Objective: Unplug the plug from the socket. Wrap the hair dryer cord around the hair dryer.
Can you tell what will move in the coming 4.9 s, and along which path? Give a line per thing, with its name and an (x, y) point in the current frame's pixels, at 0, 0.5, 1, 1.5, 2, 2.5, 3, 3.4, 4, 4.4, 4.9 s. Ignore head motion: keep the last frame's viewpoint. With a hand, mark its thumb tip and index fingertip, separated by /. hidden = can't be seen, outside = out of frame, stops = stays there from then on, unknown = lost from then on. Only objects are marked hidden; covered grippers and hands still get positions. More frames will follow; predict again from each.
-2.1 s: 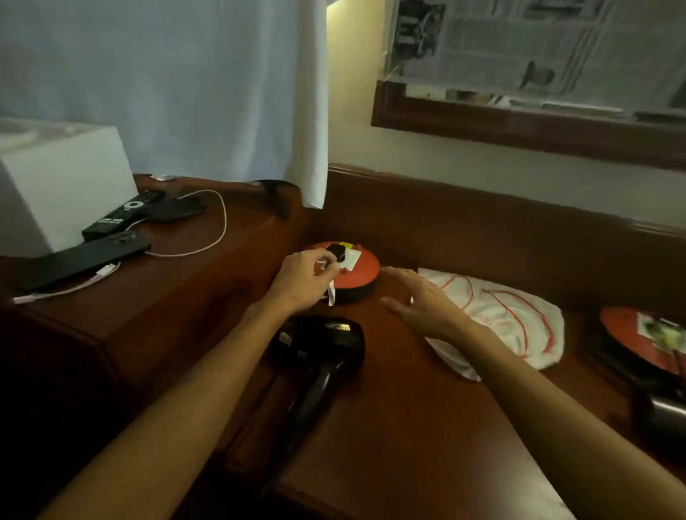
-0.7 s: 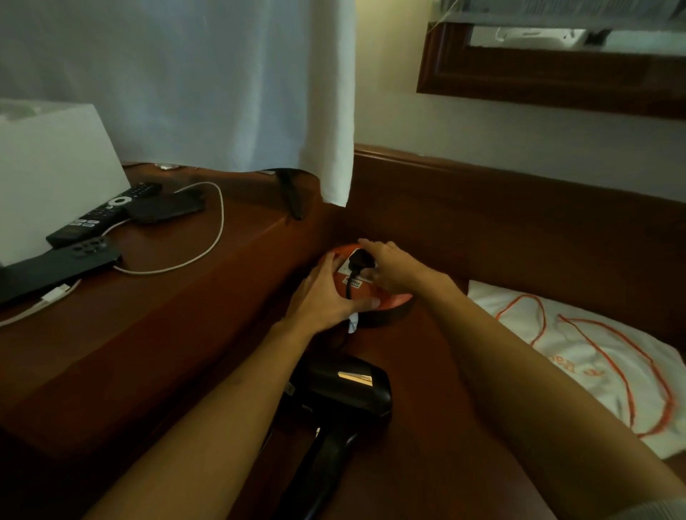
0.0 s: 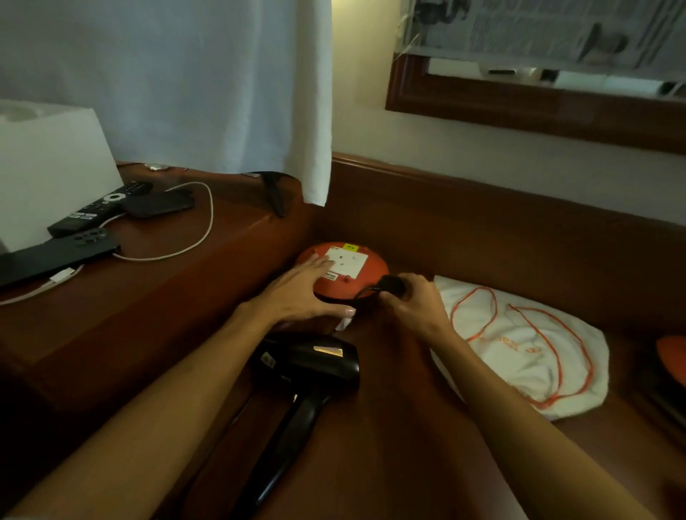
black hair dryer: (311, 375) (311, 375) (309, 378) (382, 335) (397, 326) (385, 360) (412, 374) (388, 436) (385, 432) (380, 435) (350, 386)
black plug on the hair dryer cord: (391, 285) (396, 315) stops
left hand: (353, 310)/(329, 256) (307, 419)/(291, 392) (316, 446)/(295, 398) (374, 423)/(396, 403) (440, 397)/(428, 370) (485, 481)/(485, 470) outside/(480, 500) (443, 486)/(449, 427) (462, 441)/(442, 426) (431, 463)/(428, 425) (368, 369)/(367, 361)
right hand: (380, 294)/(391, 282) (385, 358)/(409, 308) (392, 503)/(396, 453) outside/(372, 506) (428, 495)/(449, 485) (456, 439)/(451, 408) (472, 444)/(475, 398) (482, 505)/(462, 476) (471, 486)/(453, 472) (477, 467)/(472, 485) (349, 504)/(355, 492)

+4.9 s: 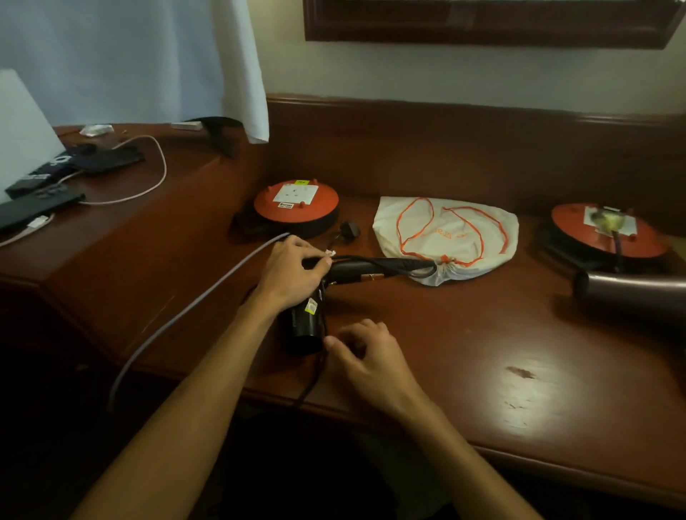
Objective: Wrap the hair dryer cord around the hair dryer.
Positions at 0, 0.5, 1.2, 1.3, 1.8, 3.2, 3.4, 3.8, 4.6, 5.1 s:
black hair dryer: (319, 284) (299, 280) (298, 277) (292, 277) (329, 323) (305, 312) (301, 325) (324, 331) (331, 321) (328, 320)
left hand: (329, 258)/(328, 256) (301, 248)/(308, 251) (303, 253)/(307, 255) (295, 253)/(300, 254) (354, 292)/(351, 292) (310, 284)/(316, 279) (312, 300)/(318, 293) (344, 298)/(345, 297) (349, 282)/(347, 279) (346, 287)/(370, 283)
right hand: (327, 339)/(332, 338) (310, 353)/(309, 349) (389, 335)/(372, 328) (401, 329)/(393, 339) (374, 257)/(382, 271) (350, 329)/(353, 339) (369, 312)/(385, 322) (369, 306)/(365, 322) (378, 319)/(371, 337) (377, 325)/(363, 331)

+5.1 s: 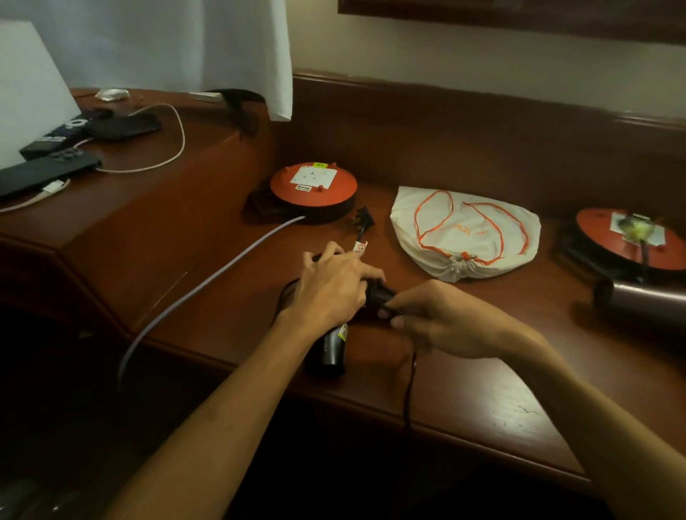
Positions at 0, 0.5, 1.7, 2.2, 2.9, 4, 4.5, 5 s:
black hair dryer: (343, 309) (327, 291) (331, 316) (320, 300) (317, 317) (318, 306) (309, 319) (316, 325)
left hand: (364, 277)/(388, 275) (325, 254)/(349, 249) (369, 293)/(368, 275) (348, 276)/(351, 263) (361, 318)/(356, 284) (353, 274)/(350, 270) (344, 312)/(341, 282) (361, 326)/(347, 302)
right hand: (396, 318)/(382, 324) (378, 349)/(360, 327) (399, 290)/(413, 291) (431, 290)/(415, 294) (375, 300)/(397, 304) (396, 345)/(392, 357) (381, 323)/(382, 330) (366, 293)/(369, 302)

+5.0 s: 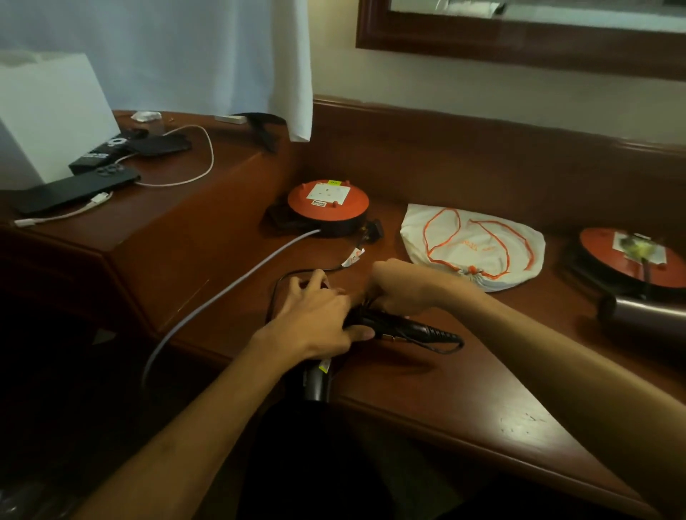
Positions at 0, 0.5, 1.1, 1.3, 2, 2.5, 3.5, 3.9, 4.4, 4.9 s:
black hair dryer: (332, 330) (329, 340) (343, 350) (340, 342) (347, 340) (348, 353) (330, 349) (324, 342) (324, 330) (316, 338)
black plug on the hair dryer cord: (372, 231) (372, 231) (372, 231) (372, 231) (385, 217) (387, 197) (388, 198) (392, 195) (407, 199) (419, 206)
left hand: (375, 332)/(361, 310) (385, 333)/(391, 309) (393, 340)/(396, 346) (388, 331)/(394, 334) (405, 330)/(415, 309) (403, 339)/(411, 327) (376, 337)/(373, 308) (369, 316)/(364, 288) (361, 302)/(353, 285) (358, 325)/(354, 297)
right hand: (379, 302)/(381, 310) (401, 307)/(382, 311) (414, 299)/(392, 274) (425, 317)/(426, 306) (457, 328)/(433, 332) (428, 341)/(411, 354) (380, 316)/(403, 317) (359, 294)/(369, 303) (399, 333)/(353, 311) (376, 322)/(390, 321)

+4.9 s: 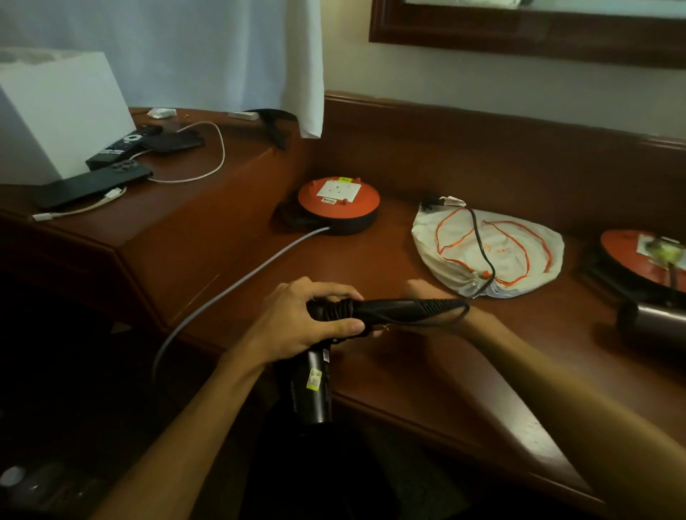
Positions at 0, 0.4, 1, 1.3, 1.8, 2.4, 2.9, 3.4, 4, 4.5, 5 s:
black hair dryer: (319, 338) (328, 336) (320, 320) (324, 322) (320, 341) (316, 324) (315, 326) (313, 337) (326, 335) (326, 339) (317, 318)
black plug on the hair dryer cord: (431, 205) (430, 198) (460, 224) (476, 223) (487, 230) (485, 263) (488, 274) (497, 274) (459, 274) (426, 275) (446, 286)
white bag with orange drawstring: (488, 249) (488, 249) (488, 249) (488, 249) (488, 249) (488, 249) (488, 249) (488, 249) (488, 249) (488, 249) (471, 269)
left hand: (362, 327)/(359, 297) (379, 316)/(374, 275) (355, 284)/(349, 266) (366, 296)/(354, 279) (369, 331)/(362, 265) (347, 286)/(349, 269) (365, 300)/(352, 285) (365, 310)/(363, 293) (379, 313)/(369, 289) (383, 319)/(383, 301) (361, 273)/(352, 268)
right hand: (382, 323)/(396, 322) (371, 293)/(375, 307) (384, 310)/(368, 314) (381, 327)/(375, 334) (377, 293)/(402, 299) (382, 306)/(352, 294) (377, 337)/(364, 329) (389, 329)/(396, 329) (375, 283)/(382, 297) (384, 315)/(385, 330) (392, 304)/(369, 286)

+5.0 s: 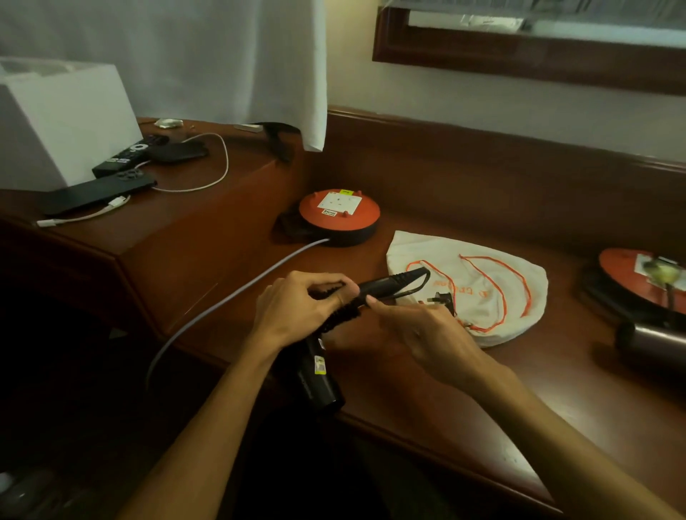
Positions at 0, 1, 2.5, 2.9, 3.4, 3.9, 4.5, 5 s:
black hair dryer: (313, 330) (341, 354) (321, 370) (321, 368) (315, 352) (318, 347) (314, 346) (312, 349)
black plug on the hair dryer cord: (443, 302) hidden (358, 325) (361, 311) (413, 317) (392, 367) (400, 355) (404, 352)
white bag with orange drawstring: (467, 285) (463, 284) (512, 285) stops
left hand: (358, 287)/(349, 281) (400, 347)/(395, 309) (378, 378)/(381, 355) (378, 371)/(378, 347) (378, 346)/(381, 317) (371, 320)/(382, 313) (384, 319)/(380, 306) (388, 317)/(377, 303)
right hand: (388, 318)/(366, 300) (382, 304)/(393, 310) (403, 313)/(387, 290) (372, 317)/(358, 303) (393, 339)/(399, 316) (395, 379)/(376, 358) (392, 368)/(389, 335) (397, 364)/(398, 332)

